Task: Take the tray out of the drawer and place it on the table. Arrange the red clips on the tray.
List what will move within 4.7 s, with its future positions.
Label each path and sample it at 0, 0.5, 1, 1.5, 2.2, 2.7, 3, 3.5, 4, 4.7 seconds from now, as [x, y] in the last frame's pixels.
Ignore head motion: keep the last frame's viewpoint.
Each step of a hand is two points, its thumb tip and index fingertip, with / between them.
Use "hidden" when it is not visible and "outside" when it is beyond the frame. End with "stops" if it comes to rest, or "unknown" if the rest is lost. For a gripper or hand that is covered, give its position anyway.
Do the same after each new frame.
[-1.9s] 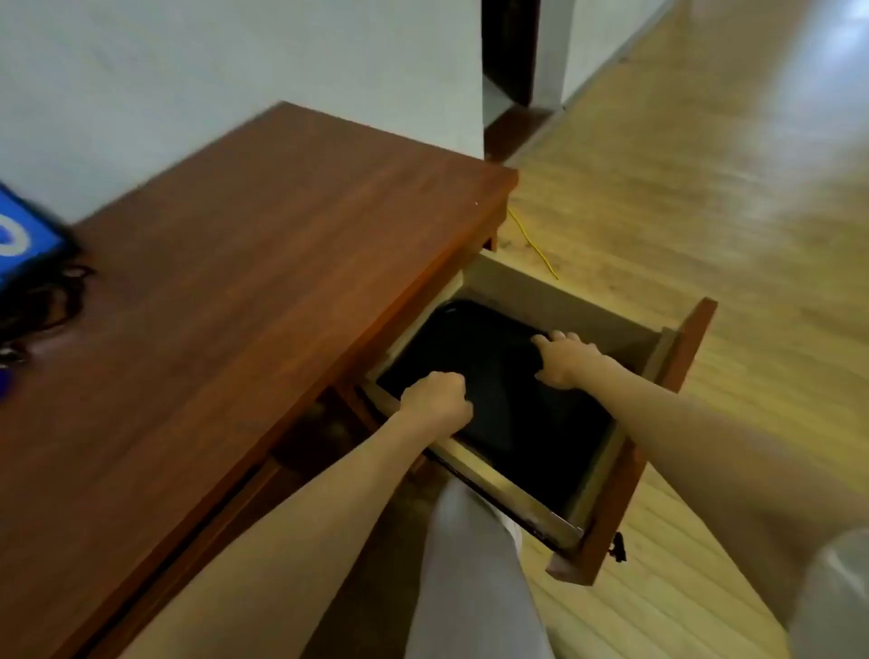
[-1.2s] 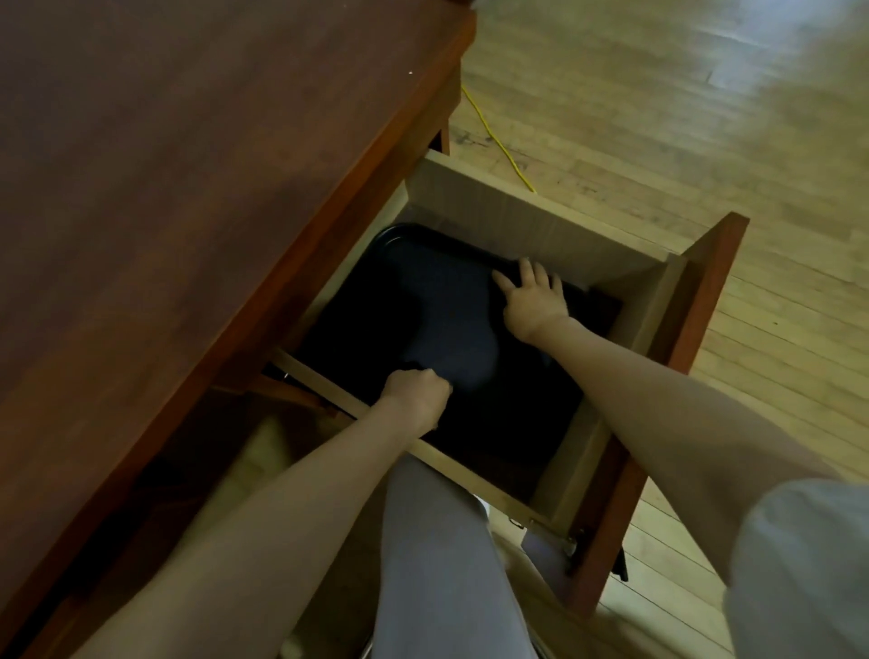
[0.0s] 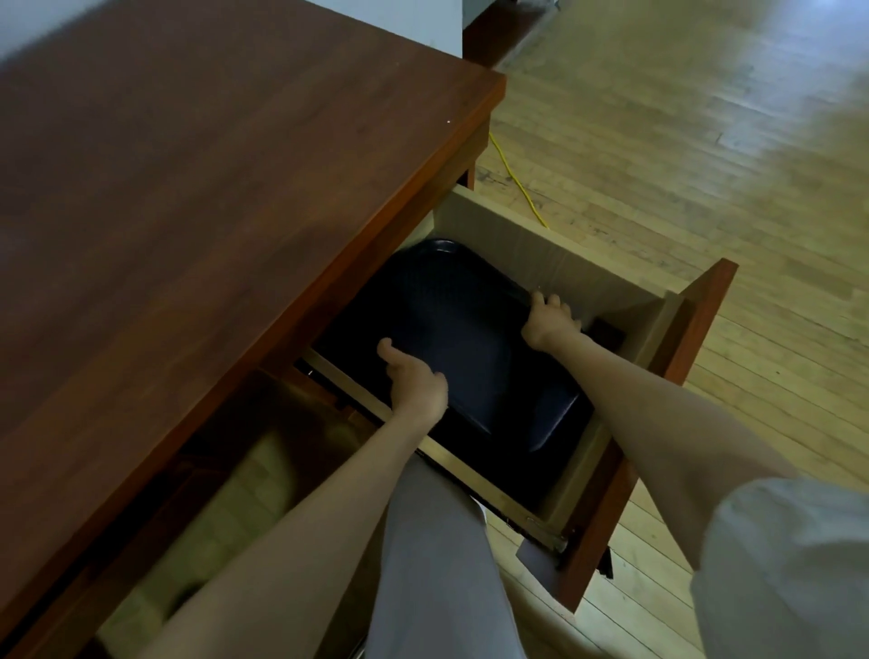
black plastic tray: [459, 347] [467, 348] [471, 346] [495, 378] [538, 427] [143, 457] outside outside outside outside
left hand: [428, 376]/[385, 337] [426, 369]/[398, 345] [413, 381]/[407, 368] [416, 396]/[432, 396] [377, 401]/[338, 338] outside outside outside outside outside
right hand: [531, 331]/[538, 290] [529, 332]/[532, 317] [563, 294]/[549, 280] [591, 348]/[601, 335] [713, 423]/[711, 366] [366, 397]/[358, 321] [108, 423]/[89, 367] outside outside outside

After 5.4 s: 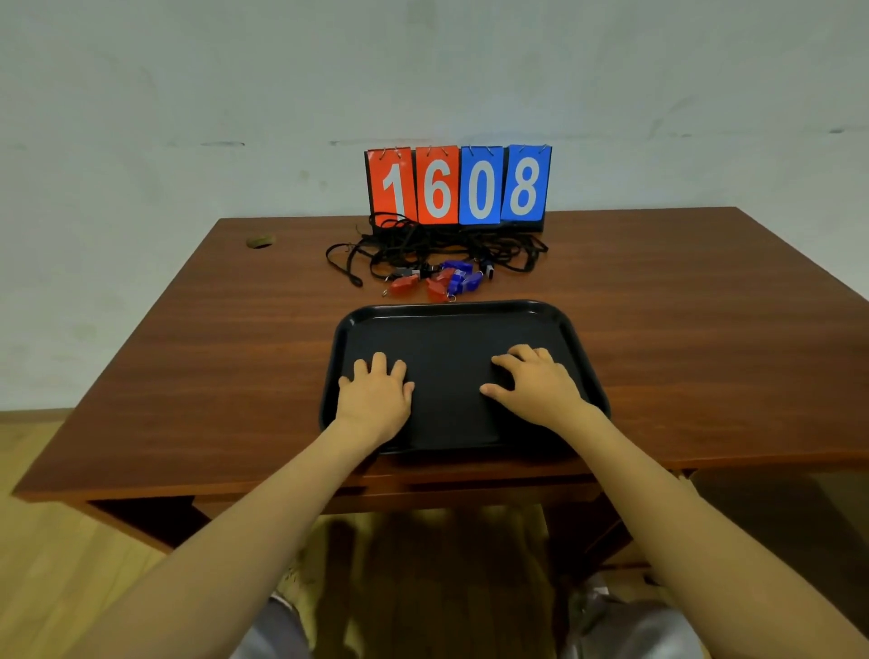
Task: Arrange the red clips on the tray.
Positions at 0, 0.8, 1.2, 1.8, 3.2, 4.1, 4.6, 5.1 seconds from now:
red whistle-shaped clip: [403, 284] [411, 279] [409, 276] [404, 272] [369, 331] [373, 336] [375, 339] [373, 332]
red whistle-shaped clip: [437, 289] [437, 289] [435, 281] [428, 284] [456, 337] [452, 314] [439, 322] [423, 320]
left hand: [410, 380]/[397, 361] [410, 279]/[407, 260] [414, 277]/[409, 266] [405, 273]/[396, 260] [370, 336]/[368, 315] [389, 325]/[387, 321] [378, 338]/[383, 327] [363, 333]/[380, 311]
right hand: [480, 383]/[494, 352] [439, 284]/[448, 264] [440, 280]/[452, 263] [442, 284]/[442, 283] [446, 325]/[442, 314] [442, 312]/[436, 299] [426, 335]/[428, 304] [407, 337]/[414, 303]

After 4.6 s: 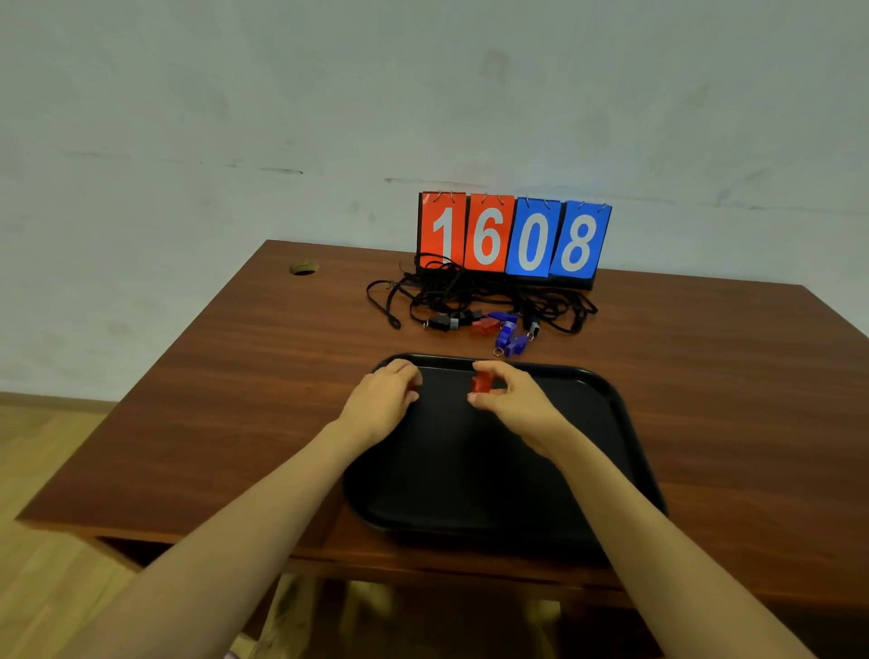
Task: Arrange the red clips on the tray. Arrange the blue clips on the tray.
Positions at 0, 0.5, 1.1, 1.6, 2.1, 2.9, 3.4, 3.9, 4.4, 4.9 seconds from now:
red whistle-shaped clip: [410, 391] [408, 384] [398, 383] [398, 383] hidden hidden hidden [398, 378] stops
red whistle-shaped clip: [482, 385] [464, 380] [421, 377] stops
red whistle-shaped clip: [485, 326] [485, 326] [485, 326] [485, 326] [485, 326] [492, 328] [491, 326] [476, 424] [474, 425] [466, 405]
blue whistle-shaped clip: [517, 345] [517, 345] [517, 345] [517, 345] [517, 345] [519, 343] [526, 338] [545, 356] [546, 397] [522, 405]
left hand: [413, 391]/[419, 379] [399, 384]/[418, 362] [394, 383]/[403, 357] [394, 381]/[404, 358] [408, 381]/[429, 346] [486, 333]/[487, 311] [476, 328]/[480, 309] [464, 410]/[493, 405] [496, 434]/[489, 400] [452, 391]/[461, 356]
right hand: [467, 397]/[470, 362] [446, 396]/[456, 359] [414, 399]/[415, 360] [415, 393]/[413, 363] [461, 369]/[461, 345] [506, 347]/[515, 332] [522, 341]/[521, 329] [543, 360]/[541, 340] [522, 399]/[530, 383] [512, 415]/[510, 381]

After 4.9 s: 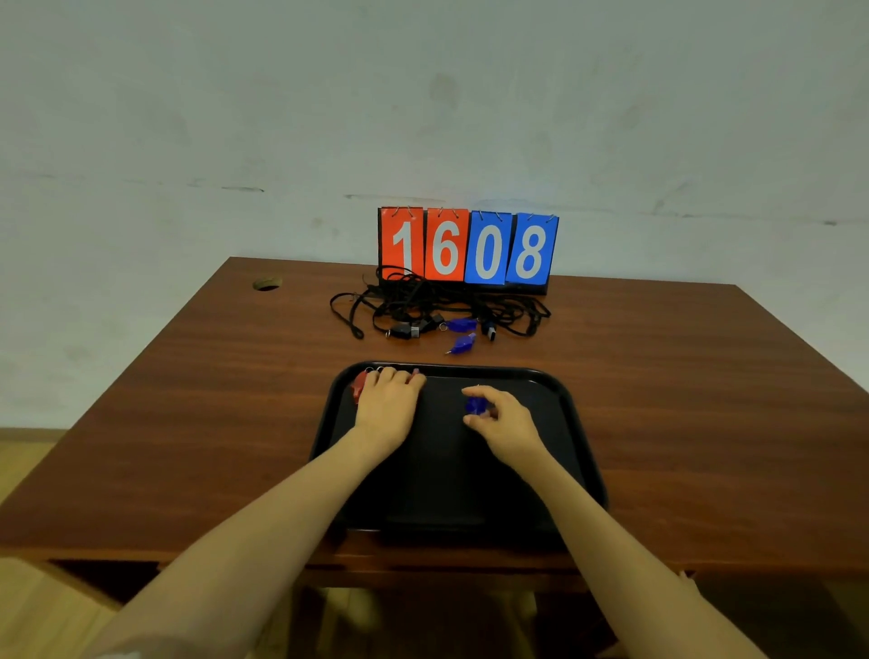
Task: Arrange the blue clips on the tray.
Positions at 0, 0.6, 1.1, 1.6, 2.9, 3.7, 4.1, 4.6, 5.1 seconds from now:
red whistle-shaped clip: [424, 409] [416, 389] [436, 411] hidden [413, 391] stops
blue whistle-shaped clip: [477, 405] [462, 395] [477, 392] [480, 393] [449, 389] [439, 385] [433, 384] stops
left hand: [411, 396]/[420, 362] [399, 398]/[421, 376] [413, 395]/[430, 369] [431, 405]/[439, 386] [417, 398]/[417, 355] [398, 391]/[391, 364] [389, 391]/[390, 360] [417, 398]/[421, 371] [404, 397]/[419, 360]
right hand: [467, 416]/[465, 383] [453, 409]/[466, 377] [467, 404]/[481, 375] [470, 405]/[480, 374] [444, 399]/[451, 380] [432, 394]/[438, 372] [429, 393]/[438, 370] [427, 394]/[437, 372] [419, 389]/[436, 368]

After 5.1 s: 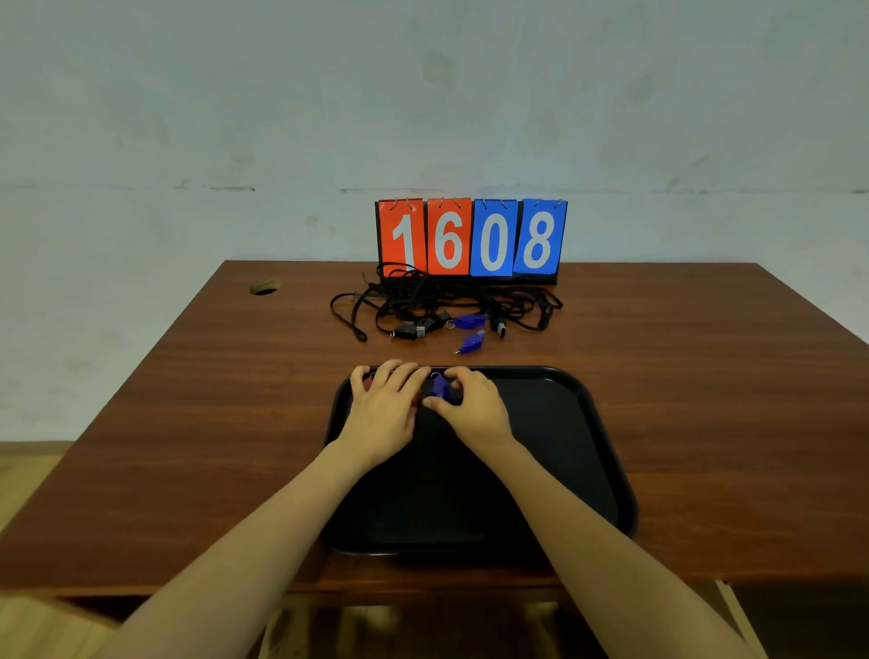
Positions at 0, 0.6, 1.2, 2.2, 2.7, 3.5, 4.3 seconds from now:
blue whistle-shaped clip: [471, 342] [478, 343] [480, 350] [484, 387] [487, 409] [469, 388] [462, 383]
blue whistle-shaped clip: [468, 322] [466, 319] [485, 308] [537, 403] [530, 422] [520, 420] [486, 390]
left hand: [412, 404]/[426, 364] [478, 350]/[472, 333] [464, 349]/[470, 331] [506, 429]/[505, 394] [494, 414]/[479, 394] [467, 403]/[473, 378] [461, 397]/[467, 374]
right hand: [428, 395]/[444, 370] [481, 318]/[467, 305] [484, 310]/[488, 298] [529, 401]/[539, 389] [523, 430]/[534, 404] [522, 434]/[522, 398] [480, 395]/[484, 371]

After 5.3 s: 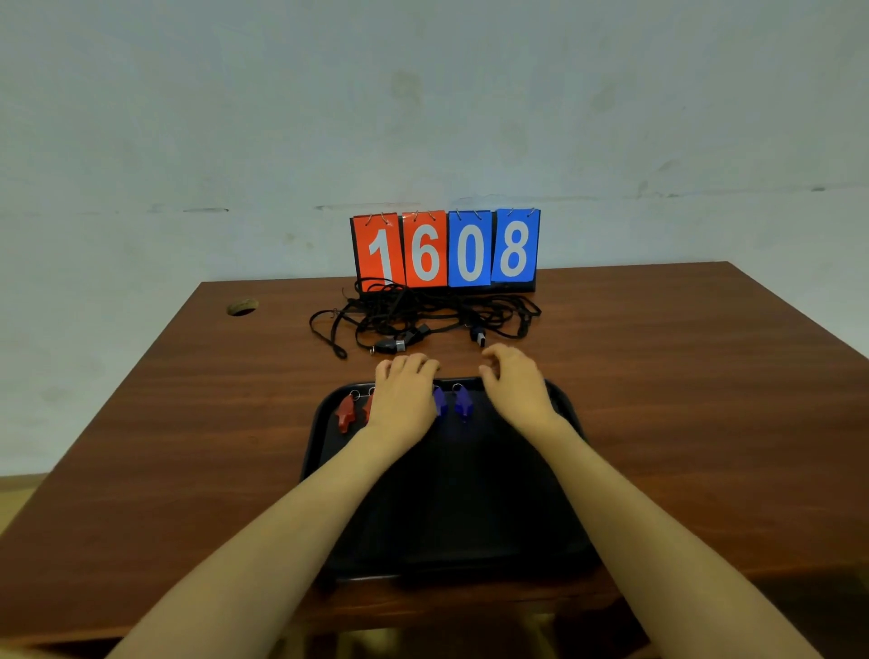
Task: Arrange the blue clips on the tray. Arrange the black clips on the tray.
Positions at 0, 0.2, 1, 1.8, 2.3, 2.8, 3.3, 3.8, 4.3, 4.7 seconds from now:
black clip with gray tip: [390, 345] [392, 345] [400, 342] [481, 419] [464, 423] [455, 422] [542, 440] [540, 449] [535, 444] [517, 408]
black clip with gray tip: [478, 336] [478, 336] [483, 344] [518, 406] [494, 404] [492, 400] [492, 401] [492, 402] [492, 402] hidden
left hand: [425, 382]/[436, 352] [403, 365]/[408, 338] [406, 345]/[397, 337] [488, 422]/[483, 413] [463, 426]/[471, 413] [466, 423]/[462, 413] [523, 409]/[536, 411] [519, 452]/[514, 445] [517, 470]/[517, 466] [485, 414]/[492, 384]
right hand: [484, 362]/[485, 347] [482, 338]/[488, 320] [479, 348]/[483, 335] [505, 419]/[518, 397] [486, 413]/[493, 384] [484, 416]/[493, 374] [539, 397]/[529, 409] [534, 422]/[540, 427] [539, 459]/[531, 424] [518, 417]/[517, 387]

